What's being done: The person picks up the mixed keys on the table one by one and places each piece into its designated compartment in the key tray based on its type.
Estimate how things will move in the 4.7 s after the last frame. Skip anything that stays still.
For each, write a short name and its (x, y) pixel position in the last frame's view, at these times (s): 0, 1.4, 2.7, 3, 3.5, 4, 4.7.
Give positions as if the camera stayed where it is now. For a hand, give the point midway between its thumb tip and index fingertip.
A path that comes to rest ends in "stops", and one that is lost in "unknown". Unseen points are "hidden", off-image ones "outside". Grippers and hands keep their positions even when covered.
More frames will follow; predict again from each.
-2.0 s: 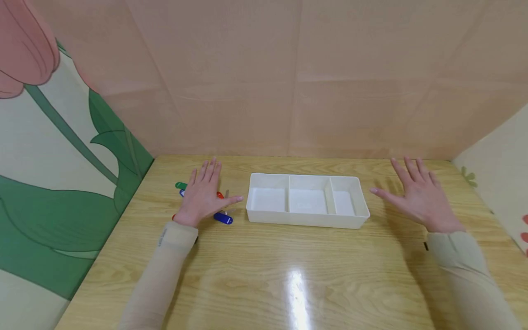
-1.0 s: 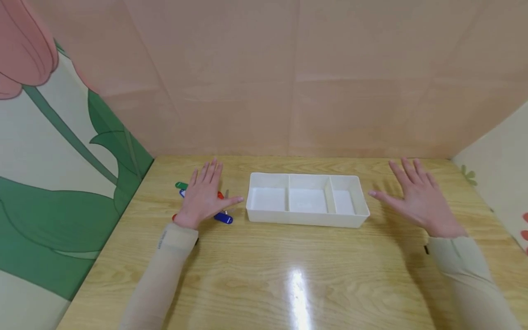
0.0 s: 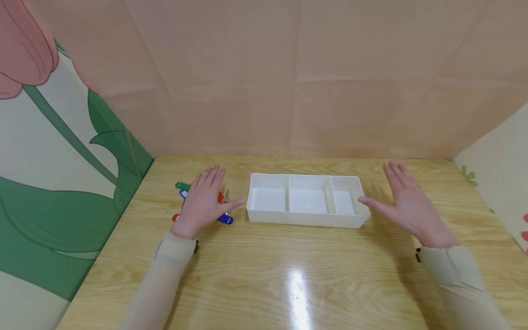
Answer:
key with blue tag: (226, 219) (226, 219) (226, 219) (226, 219) (229, 215) (232, 208) (233, 202)
left hand: (243, 184) (241, 204) (234, 221) (235, 221) (236, 218) (237, 211) (239, 205)
right hand: (386, 182) (360, 194) stops

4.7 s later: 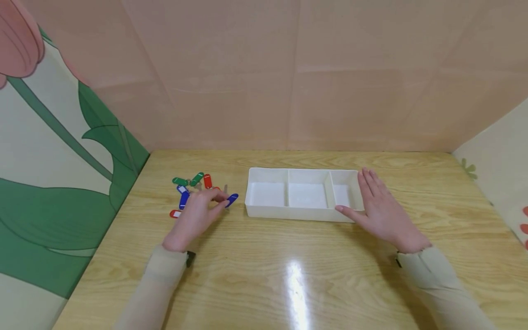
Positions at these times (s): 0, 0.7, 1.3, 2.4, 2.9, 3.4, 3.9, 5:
key with blue tag: (232, 199) (234, 193) (235, 191) (244, 190) (255, 192) (267, 194) (284, 195) (304, 191)
left hand: (238, 201) (240, 194) (242, 191) (251, 191) (262, 191) (274, 194) (292, 195) (311, 191)

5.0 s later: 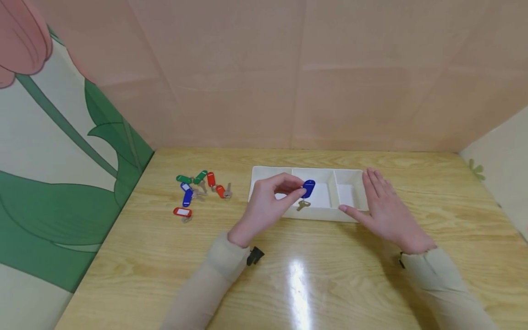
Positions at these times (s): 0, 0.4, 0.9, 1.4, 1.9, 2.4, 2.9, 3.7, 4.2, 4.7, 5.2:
key with blue tag: (308, 190) (314, 187) (326, 182) (333, 177) (343, 169) (359, 168) (352, 194) stops
left hand: (315, 190) (321, 186) (333, 182) (340, 177) (351, 169) (366, 166) (359, 163) (353, 162) (345, 163) (335, 165) (326, 165)

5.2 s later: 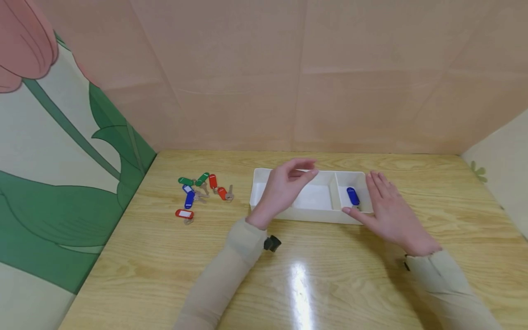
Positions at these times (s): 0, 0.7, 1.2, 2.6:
left hand: (327, 166) (315, 166) (297, 165) (249, 167)

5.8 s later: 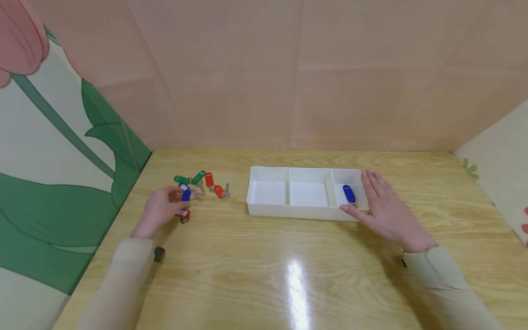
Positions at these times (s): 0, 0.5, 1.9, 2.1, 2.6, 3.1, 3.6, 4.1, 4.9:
key with blue tag: (186, 196) (187, 195) (183, 189) (183, 188) (185, 185) (187, 183) (187, 182) (190, 181) (196, 178)
left hand: (195, 196) (194, 197) (192, 187) (192, 186) (193, 184) (196, 180) (197, 180) (199, 179) (204, 175)

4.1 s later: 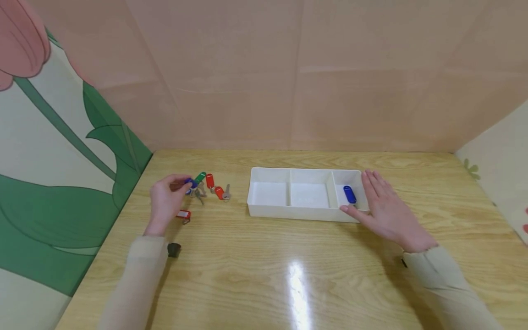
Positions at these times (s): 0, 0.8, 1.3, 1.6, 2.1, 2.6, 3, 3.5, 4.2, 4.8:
key with blue tag: (191, 182) (197, 179) (204, 178) (210, 177) (220, 175) (226, 173) (229, 172) (233, 171) (238, 171) (246, 171)
left hand: (200, 180) (205, 176) (210, 175) (216, 175) (224, 174) (228, 172) (231, 171) (235, 171) (240, 170) (248, 171)

